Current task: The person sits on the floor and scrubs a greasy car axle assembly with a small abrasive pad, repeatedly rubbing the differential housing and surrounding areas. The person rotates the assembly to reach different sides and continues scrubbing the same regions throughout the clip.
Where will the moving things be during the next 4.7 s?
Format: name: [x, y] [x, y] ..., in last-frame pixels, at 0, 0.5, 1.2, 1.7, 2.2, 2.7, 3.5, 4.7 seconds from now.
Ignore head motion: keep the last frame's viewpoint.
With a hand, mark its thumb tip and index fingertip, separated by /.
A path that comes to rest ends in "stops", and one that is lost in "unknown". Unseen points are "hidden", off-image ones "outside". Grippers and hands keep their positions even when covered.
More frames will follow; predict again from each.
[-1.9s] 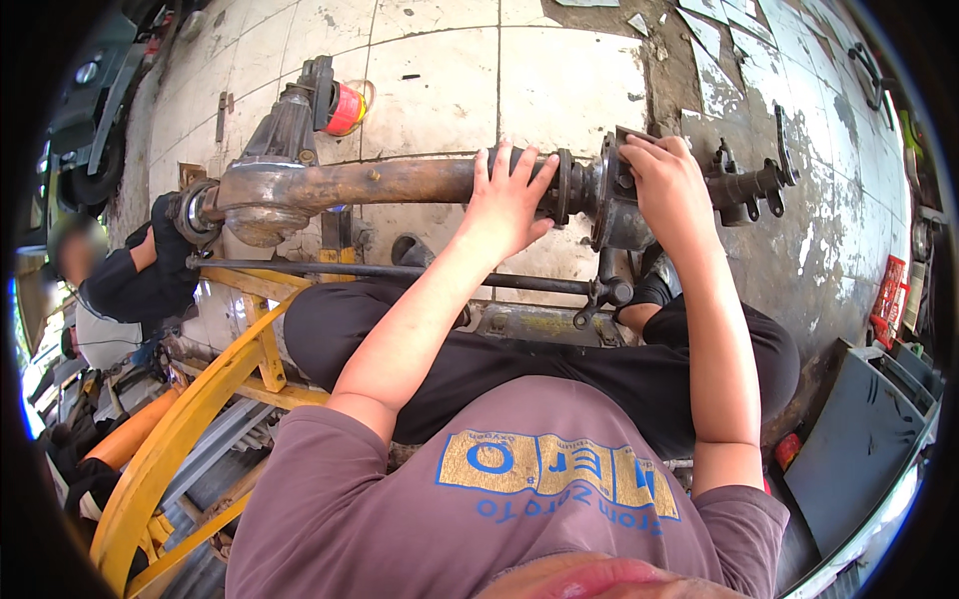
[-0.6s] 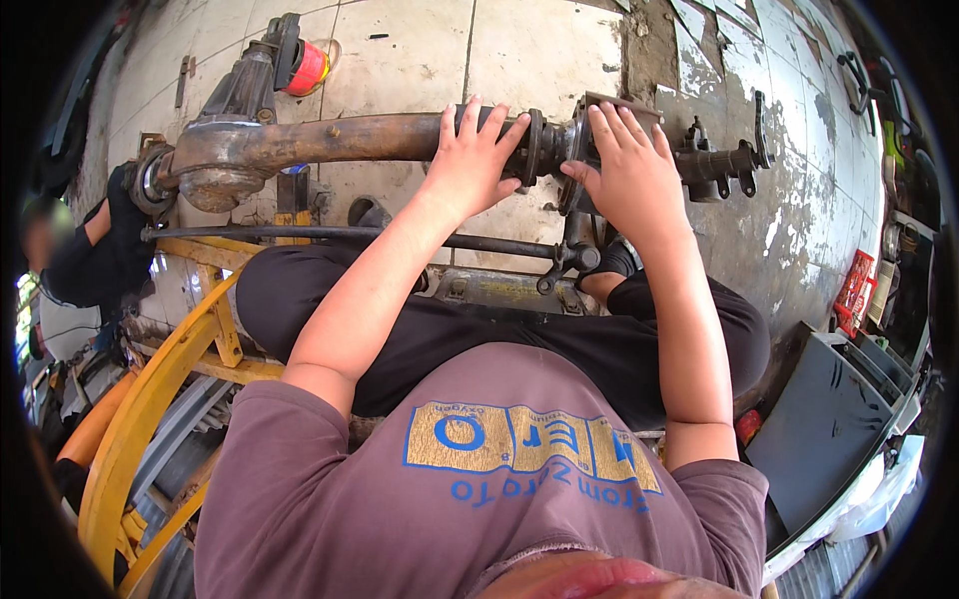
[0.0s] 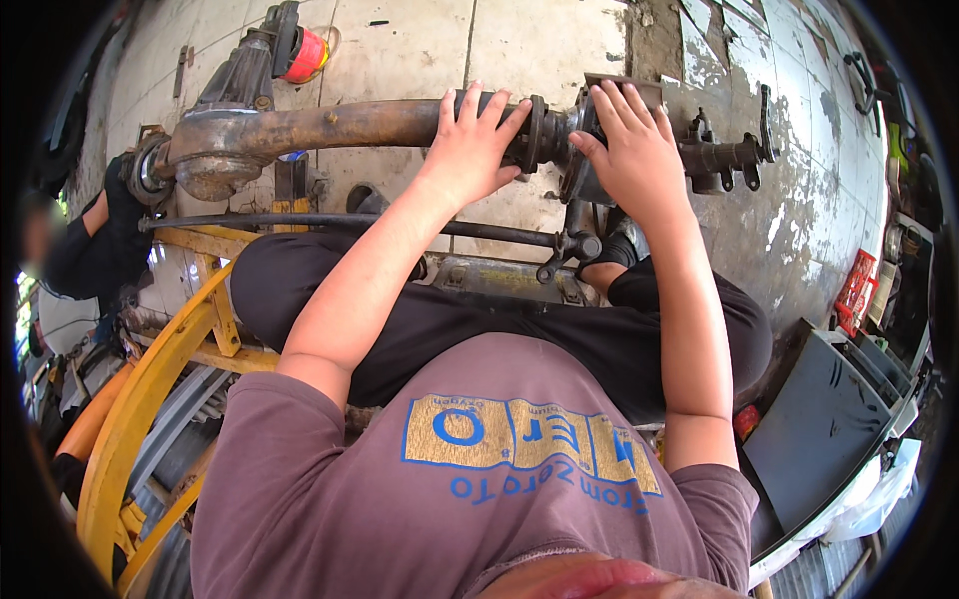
right hand: [568, 137]/[599, 91] [563, 137]/[596, 88] [578, 129]/[605, 90] [603, 136]/[605, 104] [587, 133]/[598, 105] [582, 138]/[595, 102] [572, 131]/[599, 92] [572, 141]/[599, 109]

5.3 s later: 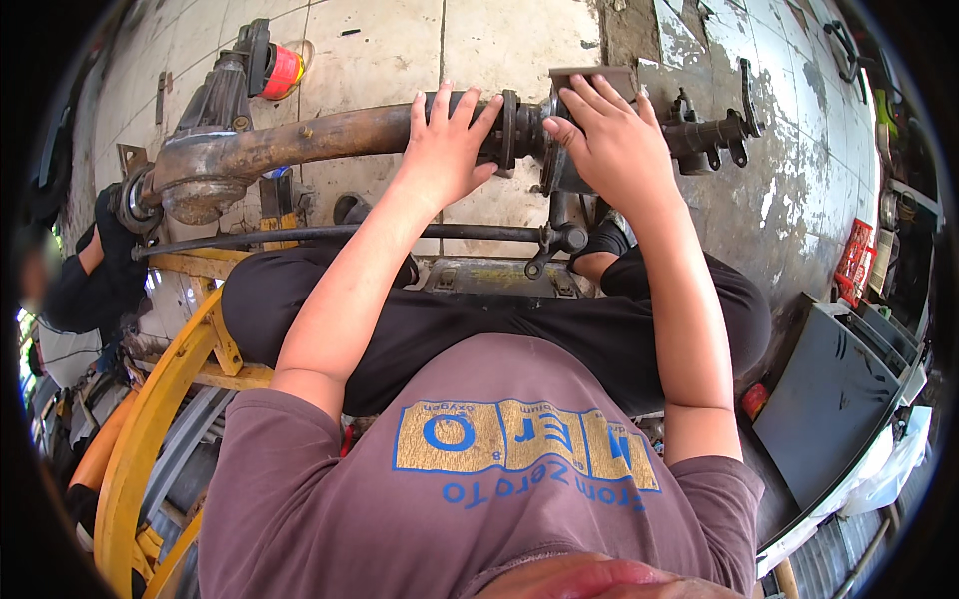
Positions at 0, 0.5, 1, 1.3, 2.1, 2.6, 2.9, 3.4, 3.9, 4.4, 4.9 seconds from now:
flat brown square pad/plate: [592, 85] [591, 76] [591, 79] [589, 74] [585, 73] [598, 70] [597, 74] [581, 92] [565, 93] [577, 93] [582, 83]
right hand: [543, 129]/[567, 90] [538, 127]/[568, 82] [545, 128]/[570, 80] [580, 124]/[583, 81] [589, 81]/[593, 76] [611, 81]/[612, 76] [616, 87]/[610, 76] [600, 117]/[587, 93] [545, 135]/[561, 98] [555, 126]/[571, 96] [549, 115]/[574, 84]

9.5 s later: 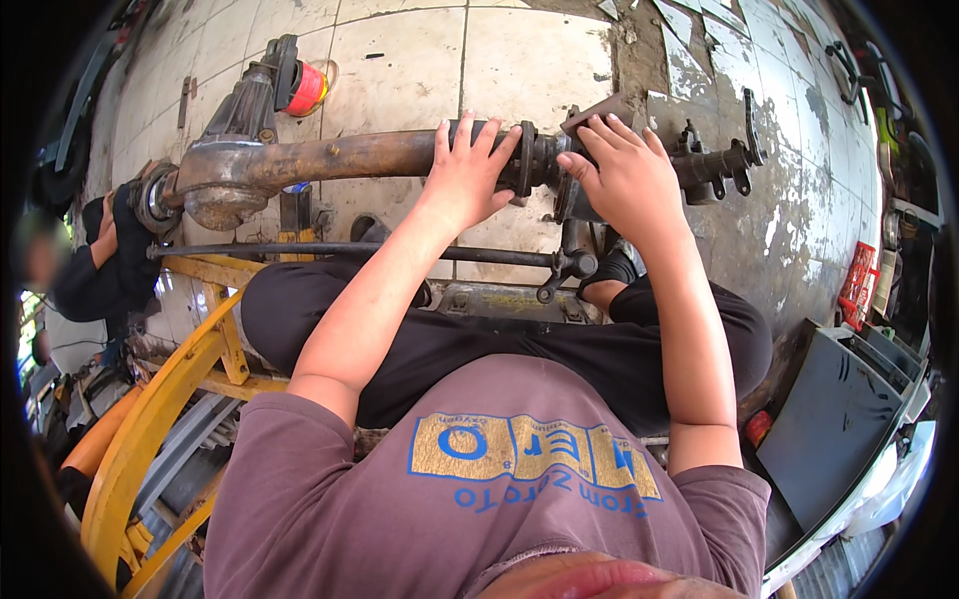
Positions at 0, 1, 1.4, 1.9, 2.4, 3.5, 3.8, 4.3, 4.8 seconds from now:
flat brown square pad/plate: [595, 117] [597, 107] [599, 115] [598, 113] [601, 113] [654, 127] [649, 106] [599, 103] [604, 121]
left hand: [504, 192]/[517, 128] [503, 192]/[516, 128] [501, 193]/[516, 128] [502, 192]/[515, 128] [503, 191]/[516, 128] [530, 174]/[540, 109] [529, 174]/[540, 108] [518, 182]/[529, 118] [510, 193]/[518, 128]
right hand: [561, 160]/[586, 121] [562, 154]/[586, 117] [562, 154]/[586, 117] [560, 153]/[585, 117] [562, 148]/[587, 114] [668, 139]/[655, 124] [665, 125]/[649, 104] [631, 125]/[604, 109] [606, 178]/[594, 126]

